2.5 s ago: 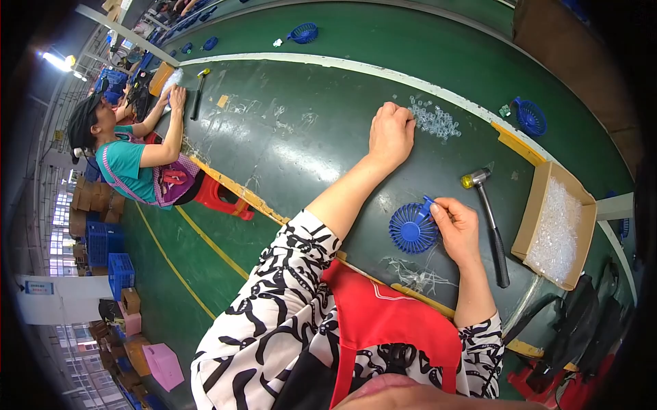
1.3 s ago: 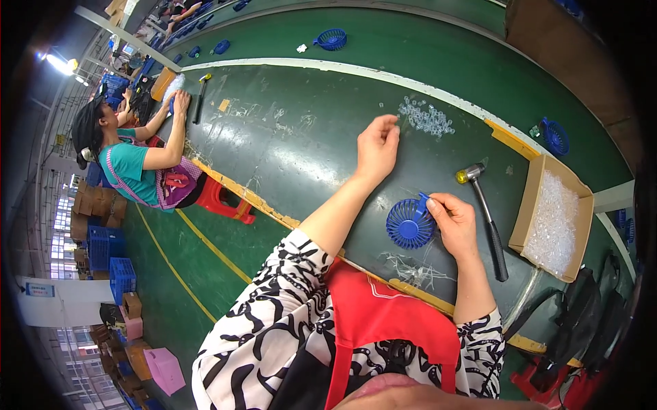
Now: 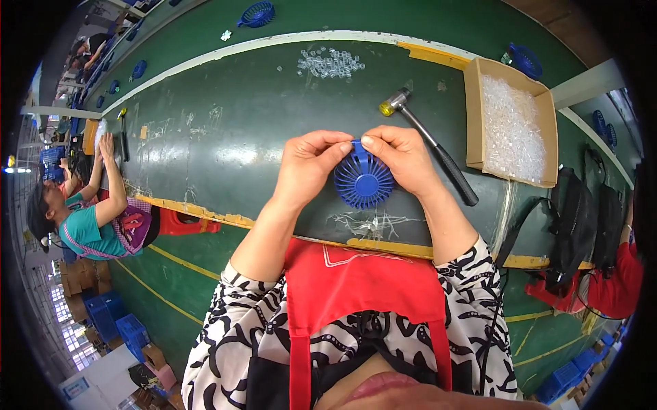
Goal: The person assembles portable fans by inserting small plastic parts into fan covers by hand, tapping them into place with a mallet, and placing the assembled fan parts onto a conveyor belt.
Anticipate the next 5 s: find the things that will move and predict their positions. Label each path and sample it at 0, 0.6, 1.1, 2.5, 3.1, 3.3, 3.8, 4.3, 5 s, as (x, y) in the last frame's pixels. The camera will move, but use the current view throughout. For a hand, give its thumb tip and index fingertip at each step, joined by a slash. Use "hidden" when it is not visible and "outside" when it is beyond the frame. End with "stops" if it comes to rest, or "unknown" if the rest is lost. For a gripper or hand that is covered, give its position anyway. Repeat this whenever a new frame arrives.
blue round fan cover: (363, 179) (302, 118) (417, 36) stops
blue round fan cover: (258, 14) (258, 14) (279, 2) (306, 157) (306, 159) (310, 160) (310, 157) (315, 215) (332, 214)
left hand: (347, 146)/(351, 137) (315, 93)/(313, 102) (319, 6)/outside (326, 182)/(336, 162) (330, 169)/(333, 161) (331, 174)/(332, 158) (337, 174)/(334, 150) (347, 174)/(350, 167) (369, 162)/(372, 174)
right hand: (364, 141)/(360, 147) (374, 129)/(372, 132) (374, 140)/(373, 138) (377, 128)/(375, 128) (343, 176)/(346, 167) (345, 183)/(344, 183) (347, 180)/(346, 178) (358, 180)/(357, 175) (380, 178)/(379, 174)

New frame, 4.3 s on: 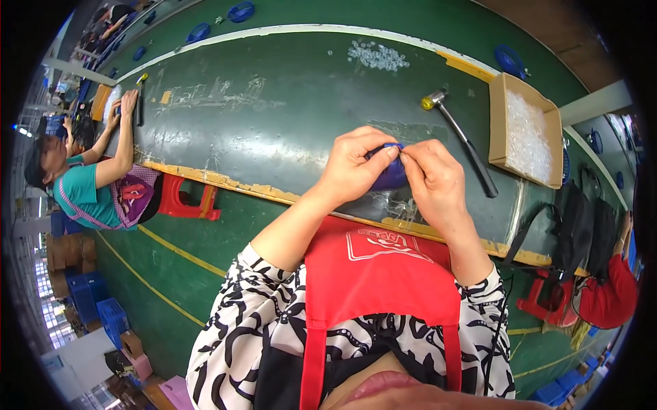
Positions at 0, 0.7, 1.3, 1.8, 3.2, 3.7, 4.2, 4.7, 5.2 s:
mallet with yellow tip and black handle: (460, 136) (460, 136) (452, 125) (436, 130) (457, 135) stops
blue round fan cover: (388, 169) (391, 184) (371, 141) (374, 140) (378, 144) (376, 145) (387, 156) (390, 158) (379, 131)
left hand: (393, 152)/(395, 147) (408, 148)/(407, 160) (387, 163)/(371, 117) (389, 161)/(357, 108) (338, 78)/(332, 69) (327, 57)/(323, 54) (373, 116)/(377, 111) (378, 123)/(382, 116) (385, 99)/(385, 105)
right hand: (406, 157)/(405, 152) (418, 163)/(417, 159) (451, 132)/(458, 130) (428, 137)/(434, 124) (396, 124)/(393, 126) (392, 125)/(389, 125) (401, 119)/(391, 123) (396, 122)/(389, 130) (416, 103)/(402, 112)

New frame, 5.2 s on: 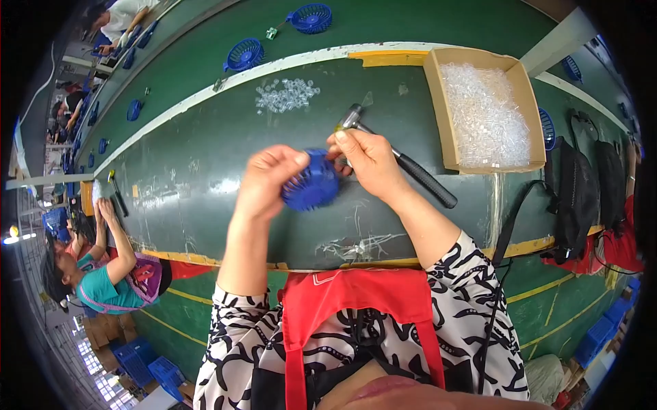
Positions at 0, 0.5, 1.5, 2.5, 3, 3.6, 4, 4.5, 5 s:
blue round fan cover: (310, 181) (501, 58) (501, 58) (501, 58) (501, 58) (501, 58) (501, 58) (501, 58) hidden
blue round fan cover: (311, 17) (311, 17) (310, 157) (302, 173) (297, 175) (318, 211) (329, 235) (336, 229) (326, 195)
left hand: (299, 152)/(303, 156) (358, 34)/(352, 15) (319, 153)/(305, 122) (323, 198)/(313, 184) (320, 198)/(306, 177) (319, 208)/(317, 197) (325, 203)/(329, 202) (343, 184)/(345, 190) (342, 206)/(312, 166)
right hand: (336, 138)/(330, 147) (323, 162)/(325, 160) (328, 151)/(328, 151) (329, 203)/(336, 202) (330, 205)/(329, 208) (336, 213)/(335, 208) (345, 214)/(347, 213) (363, 189)/(365, 182) (390, 162)/(397, 153)

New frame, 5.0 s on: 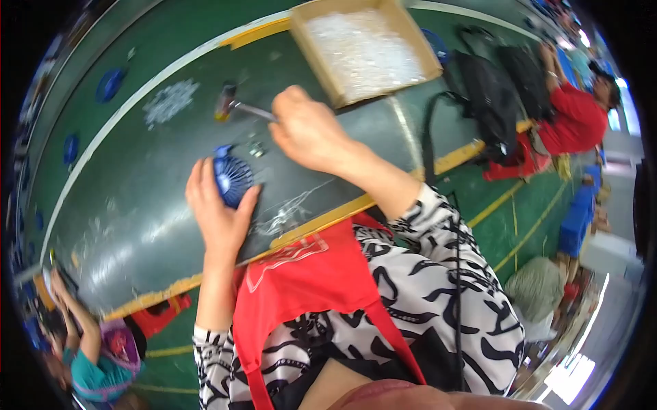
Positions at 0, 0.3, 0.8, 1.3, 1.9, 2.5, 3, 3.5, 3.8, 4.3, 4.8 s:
mallet with yellow tip and black handle: (275, 118) (276, 149) (275, 156) (300, 112) stops
blue round fan cover: (232, 179) (220, 181) (221, 184) (214, 190) (225, 170) (233, 162) (239, 172) (242, 168) (218, 139) (217, 4) outside
blue round fan cover: (110, 84) (110, 84) (110, 84) (110, 84) (110, 84) (110, 84) (110, 84) (110, 84) (110, 84) (110, 84) (260, 1)
left hand: (253, 186)/(210, 157) (261, 182)/(199, 156) (262, 182)/(198, 157) (260, 188)/(194, 163) (163, 134)/(154, 132) (185, 140)/(185, 135) (213, 156)/(213, 145) (225, 155)/(224, 142) (207, 124)/(210, 126) (222, 22)/(221, 3) (273, 9)/(260, 2)
right hand: (282, 124)/(286, 113) (281, 153)/(271, 136) (280, 156)/(269, 138) (242, 145)/(242, 141) (239, 137)/(240, 142) (239, 136)/(237, 140) (234, 138)/(230, 145) (235, 140)/(236, 146) (237, 113)/(233, 113) (228, 148)/(229, 144) (228, 147)/(228, 144)

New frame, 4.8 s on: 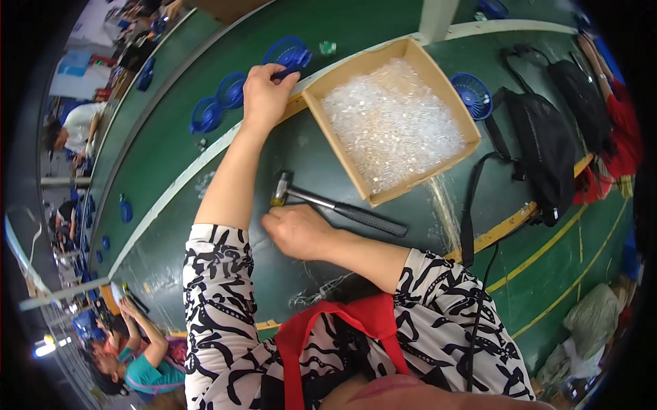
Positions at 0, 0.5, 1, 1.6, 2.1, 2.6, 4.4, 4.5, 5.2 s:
mallet with yellow tip and black handle: (334, 206) (334, 206) (334, 206) (334, 206) (334, 206) (334, 206) (268, 238) (275, 246) (319, 214)
blue round fan cover: (287, 56) (249, 202) (271, 214) (270, 215) (266, 217) (293, 238) (289, 226) (288, 228) (292, 234)
left hand: (295, 77)/(281, 70) (253, 249)/(239, 247) (284, 263)/(265, 255) (283, 263)/(264, 253) (280, 262)/(258, 252) (271, 271)/(261, 265) (298, 251)/(236, 242) (298, 250)/(236, 242) (299, 263)/(242, 246)
right hand: (276, 230)/(275, 227) (281, 201)/(276, 199) (289, 201)/(285, 196) (291, 260)/(294, 254) (289, 262)/(291, 261) (275, 277)/(272, 272) (274, 253)/(266, 241) (274, 256)/(261, 248) (279, 229)/(277, 219)

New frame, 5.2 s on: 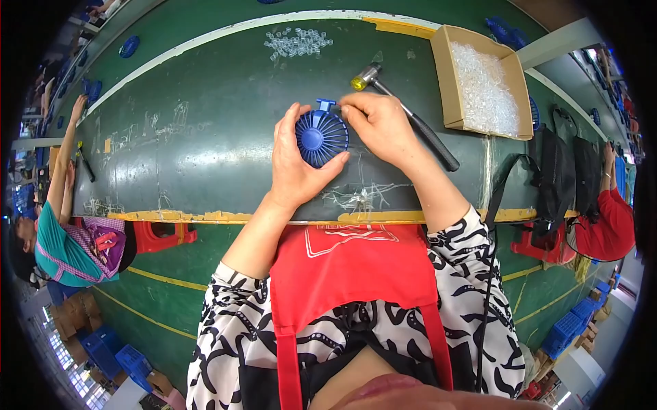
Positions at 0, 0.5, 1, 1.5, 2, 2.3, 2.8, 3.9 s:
blue round fan cover: (320, 136) (336, 131) (345, 128) (356, 131) (377, 140) (386, 141) (385, 130) outside
blue round fan cover: (145, 55) (145, 55) (145, 55) (145, 55) hidden hidden hidden outside
left hand: (341, 156)/(296, 104) (291, 90)/(281, 79) (275, 68)/(272, 68) (284, 88)/(288, 80) (307, 106)/(310, 98) (318, 114)/(323, 106) (331, 113)/(335, 106) (413, 13)/(417, 5)
right hand: (347, 108)/(346, 99) (347, 106)/(345, 111) (343, 115)/(342, 117) (340, 117)/(337, 119) (342, 114)/(337, 117) (345, 115)/(337, 118) (341, 113)/(337, 118) (335, 123)/(339, 122)

